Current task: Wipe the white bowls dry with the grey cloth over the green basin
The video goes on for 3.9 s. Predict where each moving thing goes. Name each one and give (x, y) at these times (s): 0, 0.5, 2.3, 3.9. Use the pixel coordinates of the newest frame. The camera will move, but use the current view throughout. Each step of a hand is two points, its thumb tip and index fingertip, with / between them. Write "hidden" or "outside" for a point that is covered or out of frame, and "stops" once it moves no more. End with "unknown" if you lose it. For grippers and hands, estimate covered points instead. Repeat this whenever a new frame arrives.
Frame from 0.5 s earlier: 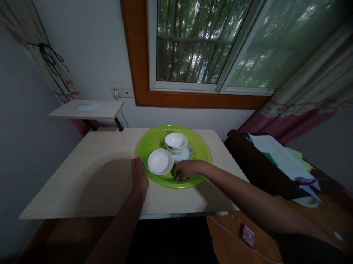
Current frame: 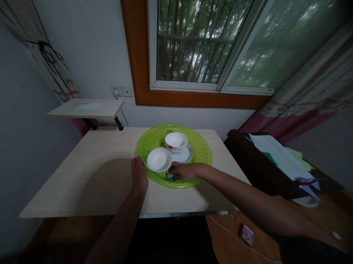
grey cloth: (170, 175) (181, 176) (192, 164) (143, 148)
right hand: (176, 179)/(170, 180) (181, 175)/(185, 175) (196, 167)/(194, 164) (145, 153)/(136, 149)

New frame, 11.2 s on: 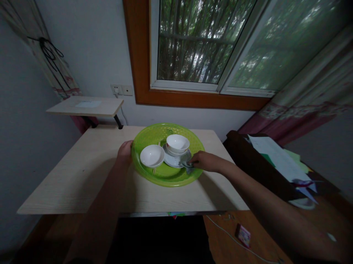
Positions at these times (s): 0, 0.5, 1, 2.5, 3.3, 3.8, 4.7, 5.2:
grey cloth: (188, 166) (183, 171) (192, 156) (190, 157) (187, 160) (189, 160) (182, 163) (180, 165)
left hand: (135, 141)/(136, 142) (147, 169)/(144, 170) (137, 151)/(135, 153) unknown
right hand: (196, 166)/(191, 168) (190, 171)/(185, 174) (196, 155)/(192, 154) (193, 157)/(190, 157) (194, 156)/(191, 156) (194, 156)/(192, 157) (188, 161)/(187, 161) (182, 165)/(182, 163)

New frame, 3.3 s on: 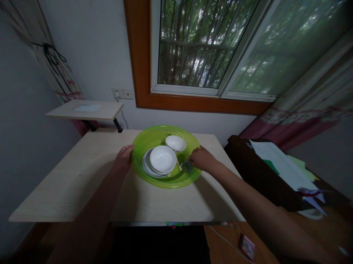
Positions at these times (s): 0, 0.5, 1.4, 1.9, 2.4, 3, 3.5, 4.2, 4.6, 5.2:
grey cloth: (187, 166) (188, 166) (182, 169) (179, 170) (183, 169) (188, 168) (185, 172) (180, 178) (189, 167) (188, 161)
left hand: (135, 146)/(134, 147) (153, 176)/(151, 182) (146, 165)/(143, 164) (146, 166)/(143, 165) (145, 166)/(142, 169) (145, 166)/(142, 169) (135, 154)/(133, 156) (143, 169)/(142, 168) (138, 156)/(138, 156) (132, 156)/(133, 159)
right hand: (194, 161)/(191, 162) (194, 162)/(191, 162) (187, 167)/(187, 167) (181, 171)/(181, 169) unknown

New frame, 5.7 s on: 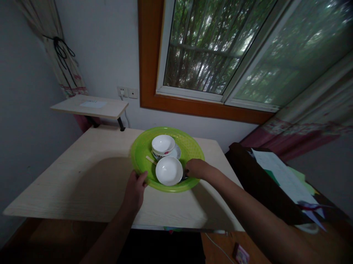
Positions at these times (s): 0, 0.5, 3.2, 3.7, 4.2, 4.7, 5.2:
grey cloth: (185, 175) (184, 164) (185, 163) (185, 167) stops
left hand: (148, 176)/(145, 173) (137, 150)/(133, 148) (136, 162)/(135, 153) (154, 175)/(153, 182) (141, 161)/(138, 162) (141, 165)/(141, 170) (145, 166)/(142, 169)
right hand: (189, 174)/(188, 173) (189, 156)/(189, 158) (191, 157)/(192, 157) (191, 162)/(192, 160) (193, 160)/(194, 160) (194, 160)/(195, 161) (194, 161)/(195, 162)

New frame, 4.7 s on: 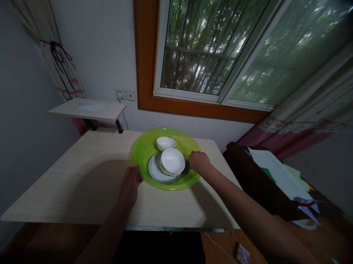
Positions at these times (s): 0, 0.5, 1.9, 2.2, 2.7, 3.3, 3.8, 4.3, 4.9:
grey cloth: (186, 167) (185, 168) (184, 169) (185, 169) (184, 169) (182, 169) (179, 169) (182, 168) (168, 162)
white bowl: (166, 143) (166, 143) (166, 143) (166, 143) (166, 143) (188, 159) (189, 159) (199, 161) (176, 143)
left hand: (139, 167)/(139, 171) (143, 167)/(140, 170) (138, 155)/(136, 156) (145, 168)/(142, 171) (145, 166)/(141, 167) (141, 159)/(138, 158) (144, 157)/(142, 156) (137, 154)/(135, 157) (163, 141)/(160, 139)
right hand: (192, 160)/(193, 161) (192, 161)/(193, 162) (193, 161)/(193, 162) (193, 161)/(192, 162) (193, 161)/(193, 162) (191, 163)/(190, 162) (186, 165)/(187, 165) (189, 163)/(188, 165) (175, 161)/(171, 160)

